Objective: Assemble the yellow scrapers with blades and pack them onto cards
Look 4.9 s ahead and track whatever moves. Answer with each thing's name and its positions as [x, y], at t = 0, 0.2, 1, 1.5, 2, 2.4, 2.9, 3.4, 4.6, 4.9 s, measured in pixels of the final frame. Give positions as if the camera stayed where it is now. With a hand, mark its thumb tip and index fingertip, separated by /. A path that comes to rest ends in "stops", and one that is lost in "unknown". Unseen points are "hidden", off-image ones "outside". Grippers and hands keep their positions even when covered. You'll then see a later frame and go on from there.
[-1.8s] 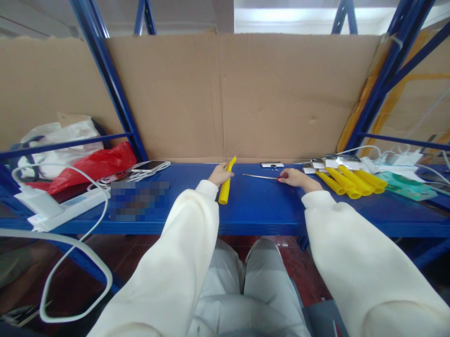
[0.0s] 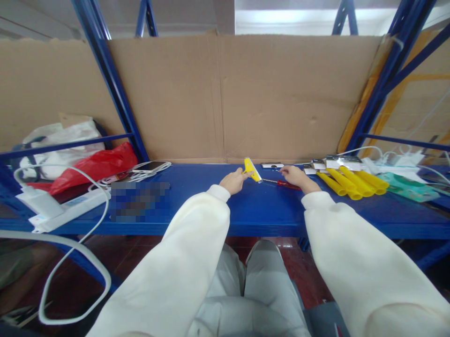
right hand: [280, 174]/[277, 173] [282, 174]/[278, 172] [276, 174]/[270, 171] [275, 177]/[273, 178] [267, 173]/[268, 176] [252, 173]/[254, 175] [253, 176]/[256, 178] [252, 177]/[253, 178] [252, 179]/[259, 180] [255, 173]/[259, 176]

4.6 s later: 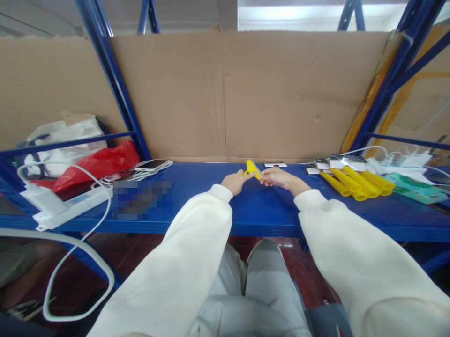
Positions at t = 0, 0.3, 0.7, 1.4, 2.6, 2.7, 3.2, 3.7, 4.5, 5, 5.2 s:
yellow scraper: [251, 170] [251, 169] [235, 172] [241, 181] stops
left hand: [242, 181]/[255, 174] [242, 179]/[255, 172] [242, 167]/[239, 152] [250, 175]/[252, 164] [251, 180]/[252, 167] [251, 180]/[252, 167] [250, 180]/[252, 168] [250, 179]/[252, 168] [253, 178]/[254, 166] stops
right hand: [254, 178]/[261, 180] [257, 172]/[261, 175] [286, 169]/[284, 170] [283, 175]/[278, 170] [281, 174]/[280, 173] [281, 174]/[280, 174] [282, 175]/[279, 177] [282, 175]/[277, 173] [253, 168]/[260, 166] [252, 167]/[257, 169] [253, 167]/[258, 170]

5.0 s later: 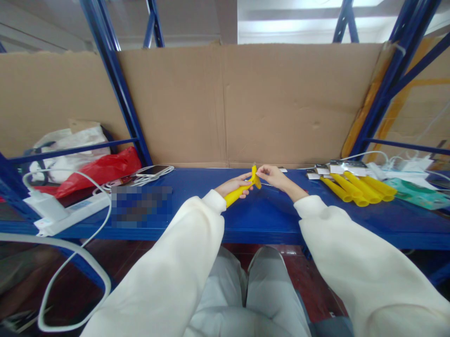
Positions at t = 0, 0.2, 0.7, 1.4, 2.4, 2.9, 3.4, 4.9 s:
yellow scraper: [244, 188] [244, 188] [244, 188] [241, 182] [234, 183] stops
red-handled screwdriver: [276, 187] [276, 187] [276, 187] [276, 187] [277, 185] [275, 173] stops
left hand: [253, 184]/[255, 172] [253, 185]/[256, 173] [253, 184]/[255, 171] [248, 177]/[248, 165] [240, 177]/[237, 166] [239, 178]/[237, 168] stops
right hand: [253, 172]/[258, 174] [253, 173]/[258, 175] [254, 172]/[256, 173] [263, 170]/[261, 173] [286, 188]/[287, 187] [283, 177]/[284, 176] stops

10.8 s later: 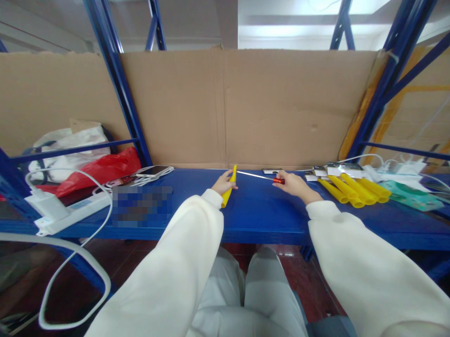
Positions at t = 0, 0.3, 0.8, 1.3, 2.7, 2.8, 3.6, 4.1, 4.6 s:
right hand: [274, 183]/[275, 180] [274, 182]/[275, 182] [274, 183]/[276, 182] [274, 184]/[275, 181] [274, 184]/[276, 182] [274, 184]/[276, 182] [273, 185]/[276, 185] [274, 186]/[278, 187] [278, 187]/[281, 188]

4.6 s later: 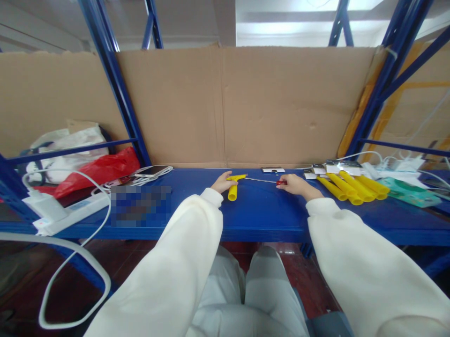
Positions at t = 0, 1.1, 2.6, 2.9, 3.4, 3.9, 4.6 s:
right hand: [277, 185]/[280, 186] [291, 185]/[287, 186] [275, 171]/[282, 170] [275, 171]/[281, 170] [276, 174]/[283, 171] [278, 170]/[285, 169] [279, 169]/[285, 168]

